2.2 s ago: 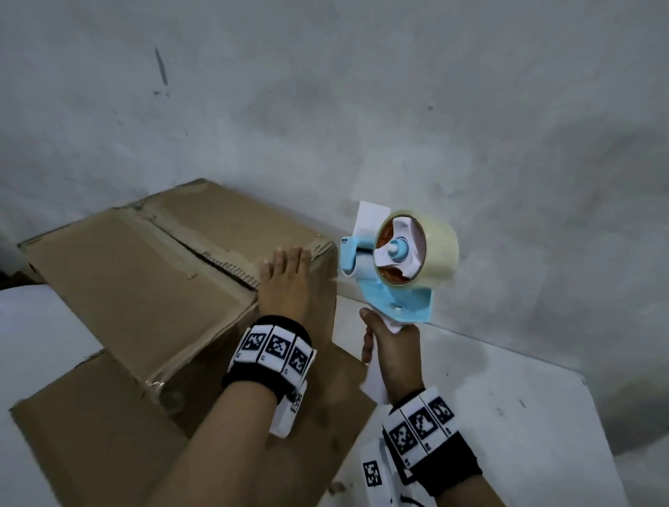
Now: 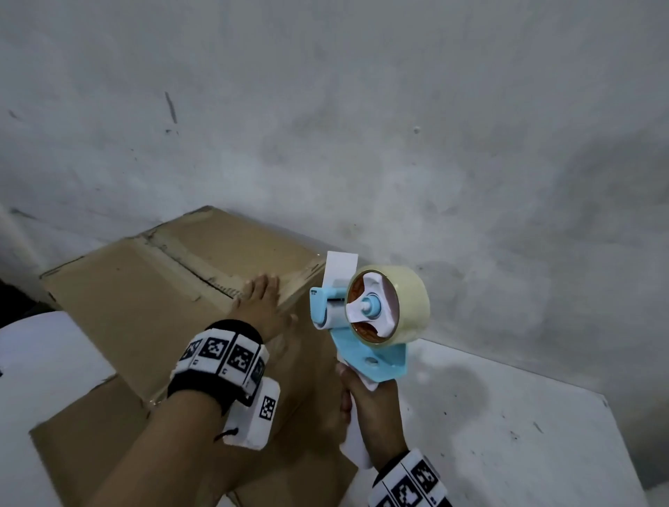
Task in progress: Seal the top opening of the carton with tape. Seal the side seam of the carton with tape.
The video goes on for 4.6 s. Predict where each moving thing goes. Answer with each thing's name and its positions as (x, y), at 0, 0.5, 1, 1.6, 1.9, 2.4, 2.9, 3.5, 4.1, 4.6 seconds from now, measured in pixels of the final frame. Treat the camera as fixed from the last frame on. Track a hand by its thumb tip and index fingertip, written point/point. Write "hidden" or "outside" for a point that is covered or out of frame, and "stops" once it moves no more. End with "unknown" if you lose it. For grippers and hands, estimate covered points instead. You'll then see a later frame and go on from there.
blue and white tape dispenser: (364, 335) (349, 341) (367, 325) (143, 250) (50, 244) (48, 228) (51, 232) (60, 231) (63, 228) (39, 219)
left hand: (288, 312)/(260, 274) (275, 309)/(276, 274) (283, 308)/(267, 283) (156, 292)/(151, 287) (85, 284)/(79, 279) (68, 248)/(64, 257) (71, 265)/(69, 255) (69, 262)/(62, 253) (71, 263)/(64, 258) (63, 263)/(55, 256)
right hand: (333, 362)/(343, 375) (322, 372)/(336, 396) (336, 352)/(336, 381) (182, 360)/(187, 314) (216, 335)/(232, 301) (195, 289)/(218, 275) (166, 278)/(190, 261) (136, 248)/(147, 224) (200, 323)/(224, 285) (65, 310)/(97, 277)

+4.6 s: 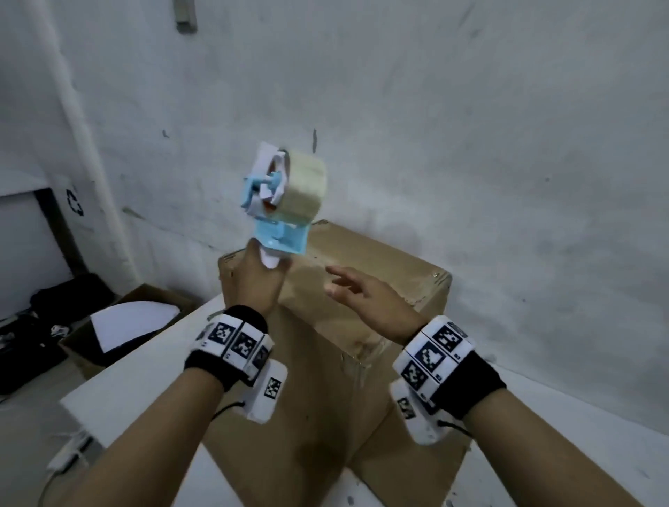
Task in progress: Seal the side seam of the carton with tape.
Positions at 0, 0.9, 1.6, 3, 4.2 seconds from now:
blue and white tape dispenser: (281, 217) (239, 271) (240, 233) (243, 195) hidden
left hand: (295, 252)/(278, 247) (180, 281)/(212, 278) (218, 232)/(218, 230) (240, 191)/(235, 181) (230, 171)/(235, 160)
right hand: (319, 286)/(319, 266) (212, 308)/(216, 310) (223, 252)/(216, 256) (232, 207)/(228, 217) unknown

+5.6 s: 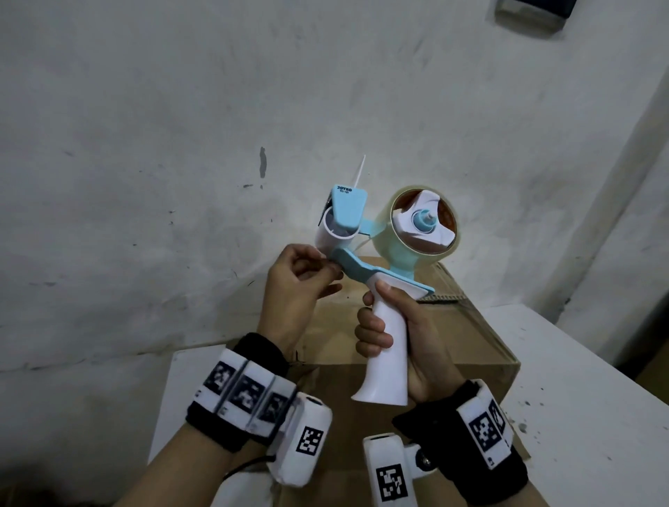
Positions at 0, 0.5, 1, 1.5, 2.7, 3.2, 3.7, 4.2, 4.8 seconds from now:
blue and white tape dispenser: (385, 263) (378, 266) (366, 271) (363, 264) (358, 267) (379, 293) (384, 289) (374, 296) (402, 321)
large brown cardboard carton: (350, 364) (350, 364) (350, 364) (350, 364) (330, 371) (418, 379) (337, 360) stops
left hand: (340, 264)/(324, 253) (343, 268)/(326, 252) (326, 279)/(323, 273) (319, 266)/(320, 270) (285, 311)/(285, 297) (287, 284)/(316, 304) (310, 277)/(320, 299) (301, 284)/(303, 285) (193, 253)/(188, 255)
right hand: (379, 286)/(366, 302) (376, 281)/(360, 301) (347, 287)/(341, 298) (340, 280)/(332, 291) (336, 298)/(340, 313) (360, 324)/(365, 342) (362, 323)/(363, 333) (353, 328)/(355, 334) (369, 361)/(382, 373)

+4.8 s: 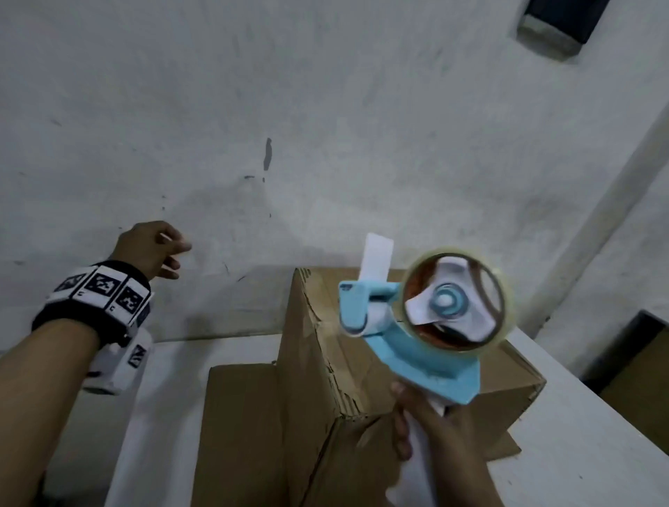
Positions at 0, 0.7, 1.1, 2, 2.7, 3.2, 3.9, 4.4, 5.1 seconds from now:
blue and white tape dispenser: (420, 343) (409, 304) (401, 306) (396, 317) (404, 306) (431, 249) (336, 218) (326, 223) (320, 237)
left hand: (188, 245)/(183, 247) (345, 284)/(362, 308) (354, 285)/(340, 281) (337, 293)/(329, 287) (332, 300)/(318, 294) (280, 258)/(308, 282) (299, 245)/(305, 259) (297, 250)/(298, 265) (293, 270)/(297, 268)
right hand: (388, 386)/(392, 396) (380, 335)/(378, 349) (368, 329)/(367, 344) (376, 334)/(374, 356) (387, 335)/(390, 347) (405, 273)/(413, 289) (326, 246)/(332, 253) (317, 249)/(322, 258) (307, 264)/(309, 265)

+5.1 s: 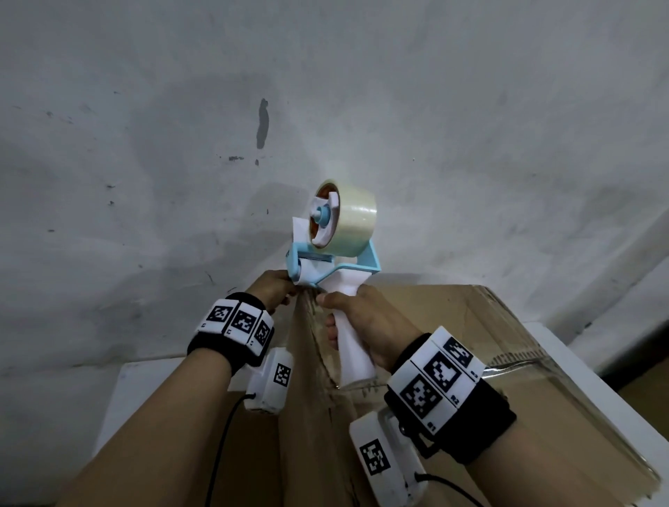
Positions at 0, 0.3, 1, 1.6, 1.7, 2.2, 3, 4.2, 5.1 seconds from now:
blue and white tape dispenser: (339, 257) (347, 254) (330, 264) (328, 264) (330, 264) (328, 265) (332, 266) (350, 269) (374, 234)
left hand: (298, 290)/(304, 284) (309, 267)/(303, 262) (277, 350)/(283, 331) (298, 294)/(308, 294) (297, 294)/(294, 283) (297, 288)/(307, 293) (321, 302)/(309, 287) (312, 299)/(316, 296) (320, 258)/(304, 241)
right hand: (319, 297)/(321, 301) (323, 292)/(328, 298) (313, 313)/(314, 312) (312, 312)/(318, 319) (315, 313)/(317, 317) (317, 316)/(318, 316) (317, 313)/(322, 317) (332, 306)/(336, 312) (351, 265)/(359, 281)

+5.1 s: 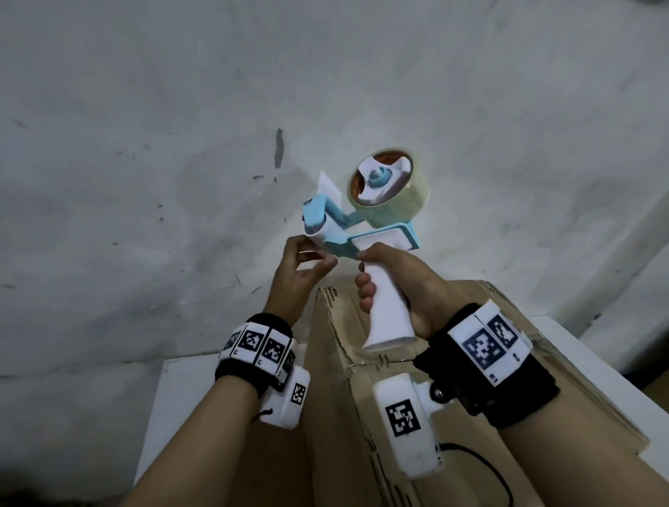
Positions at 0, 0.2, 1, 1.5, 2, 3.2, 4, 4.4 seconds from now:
blue and white tape dispenser: (370, 228) (377, 240) (379, 277) (379, 268) (428, 216) (349, 259) (414, 298) (418, 316)
left hand: (330, 253)/(317, 240) (322, 259)/(320, 255) (334, 303)/(330, 303) (324, 295)/(319, 310) (292, 294)/(281, 300) (320, 293)/(328, 293) (333, 295)/(343, 291) (322, 290)/(344, 295)
right hand: (353, 253)/(360, 265) (357, 253)/(367, 278) (368, 276)/(373, 308) (370, 269)/(375, 299) (407, 232)/(415, 248) (336, 294)/(343, 301) (393, 334)/(400, 340) (395, 343)/(398, 347)

